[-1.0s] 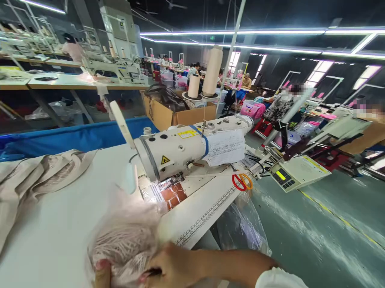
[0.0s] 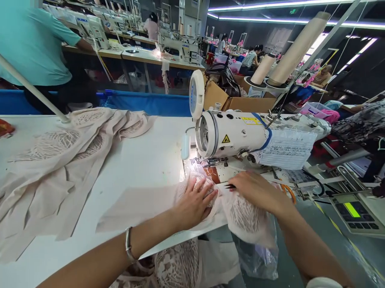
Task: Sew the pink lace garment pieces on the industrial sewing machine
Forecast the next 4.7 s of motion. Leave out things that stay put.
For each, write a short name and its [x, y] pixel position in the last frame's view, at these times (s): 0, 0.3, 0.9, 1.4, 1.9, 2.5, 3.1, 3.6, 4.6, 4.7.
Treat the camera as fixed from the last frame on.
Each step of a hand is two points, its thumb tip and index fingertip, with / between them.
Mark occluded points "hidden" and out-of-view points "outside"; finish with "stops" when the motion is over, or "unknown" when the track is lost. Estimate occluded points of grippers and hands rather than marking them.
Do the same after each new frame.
pink lace bra piece: [220, 204] [211, 199] [209, 209] [208, 210] [208, 209] [208, 207] [210, 203] [204, 197] [205, 193] [205, 193]
small black thread snips: [230, 186] [205, 173] [207, 175] [204, 180] [204, 182] [203, 180] [206, 181] [203, 175] [210, 183] [209, 183]
left hand: [212, 209]/[217, 192] [204, 189]/[209, 187] [206, 191]/[201, 174] [203, 189]/[202, 176] [203, 188]/[201, 172] [203, 187]/[201, 170] [195, 192]/[201, 184] [196, 183]/[196, 182] [200, 188]/[199, 187] [200, 188]/[199, 185]
right hand: [231, 188]/[232, 195] [206, 173]/[204, 171] [206, 175]/[206, 176] [206, 176]/[201, 174] [208, 180]/[200, 170] [209, 180]/[199, 169] [210, 179]/[200, 172] [210, 174]/[202, 175] [214, 183]/[201, 170] [215, 182]/[201, 170]

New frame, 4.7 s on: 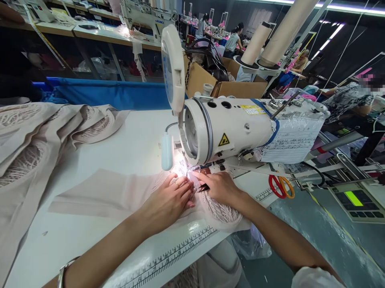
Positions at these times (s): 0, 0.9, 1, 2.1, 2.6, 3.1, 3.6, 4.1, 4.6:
pink lace bra piece: [200, 202] [197, 195] [198, 195] [200, 194] [198, 187] [195, 181] [195, 185] [193, 185] [198, 186]
small black thread snips: [203, 188] [205, 184] [205, 184] [212, 189] [206, 181] [208, 180] [206, 182] [204, 177] [207, 169]
left hand: [193, 199]/[191, 194] [193, 197]/[192, 182] [193, 198]/[191, 180] [194, 197]/[195, 180] [190, 189]/[189, 176] [179, 189]/[189, 181] [175, 178]/[185, 179] [171, 178]/[186, 173] [190, 192]/[192, 181]
right hand: [209, 186]/[193, 174] [210, 180]/[192, 178] [209, 179]/[192, 177] [212, 180]/[198, 182] [210, 177]/[193, 175] [212, 180]/[194, 173] [209, 180]/[194, 174] [204, 178]/[203, 174] [203, 171]/[203, 172]

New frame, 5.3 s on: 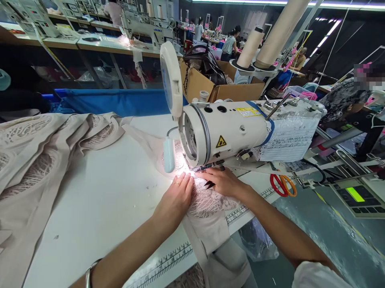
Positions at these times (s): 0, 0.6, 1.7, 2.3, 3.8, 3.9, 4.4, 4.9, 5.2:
pink lace bra piece: [197, 194] [190, 192] [197, 202] [196, 200] [190, 194] [190, 194] [188, 193] [188, 191] [184, 180]
left hand: [183, 192]/[194, 180] [179, 182]/[190, 175] [192, 191]/[196, 183] [192, 192]/[196, 183] [185, 184]/[190, 184] stops

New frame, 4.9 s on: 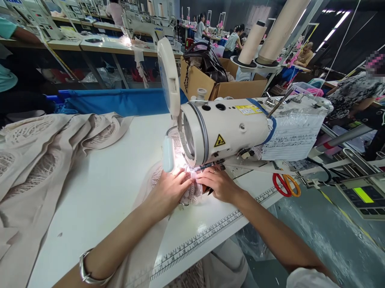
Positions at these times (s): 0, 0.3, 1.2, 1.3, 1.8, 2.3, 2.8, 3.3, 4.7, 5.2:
pink lace bra piece: [188, 190] [183, 180] [169, 171] [169, 171] [154, 172] [152, 156] stops
pink lace bra piece: [21, 146] [21, 146] [21, 146] [21, 146] [21, 146] outside hidden outside [161, 268] outside
small black thread snips: [209, 190] [209, 189] [211, 189] [211, 189] [210, 187] [214, 187] [220, 194] hidden [197, 229] [199, 233]
left hand: [182, 184]/[194, 182] [183, 185]/[193, 184] [181, 187]/[194, 179] [180, 186]/[193, 177] [175, 177]/[188, 173] [99, 157]/[83, 143] outside [136, 223]/[138, 219] [161, 228]/[179, 231] [157, 220]/[164, 240]
right hand: [206, 179]/[195, 182] [207, 179]/[194, 181] [210, 179]/[197, 182] [210, 179]/[196, 181] [214, 179]/[198, 181] [218, 182]/[200, 184] [213, 182]/[200, 190] [188, 254]/[187, 268] [182, 233]/[188, 236] unknown

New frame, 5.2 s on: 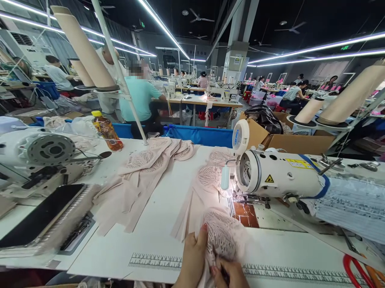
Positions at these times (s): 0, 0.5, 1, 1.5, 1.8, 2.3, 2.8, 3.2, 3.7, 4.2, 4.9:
pink lace bra piece: [217, 244] [216, 247] [239, 251] [253, 243] [247, 238] [248, 243] [247, 240] [246, 241] [249, 242] [244, 231] [243, 233]
small black thread snips: [234, 260] [235, 266] [239, 260] [246, 207] [246, 213] [241, 218] [238, 219] [238, 218] [244, 217] [238, 213] [250, 240]
left hand: [210, 220]/[206, 243] [209, 225]/[206, 244] [185, 196]/[181, 180] [241, 236]/[248, 228] [234, 216]/[235, 206] [239, 223]/[238, 213] [237, 223]/[240, 208] [237, 224]/[237, 205] [234, 231]/[241, 221] [224, 213]/[235, 218] [236, 229]/[236, 223]

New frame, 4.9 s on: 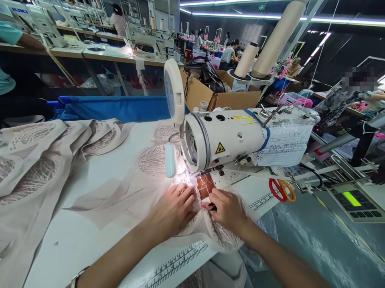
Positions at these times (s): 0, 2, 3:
pink lace bra piece: [202, 216] [200, 200] [199, 197]
small black thread snips: [211, 207] hidden [211, 191]
left hand: [196, 207]/[195, 200] [192, 198]/[193, 189] [192, 197]/[193, 186]

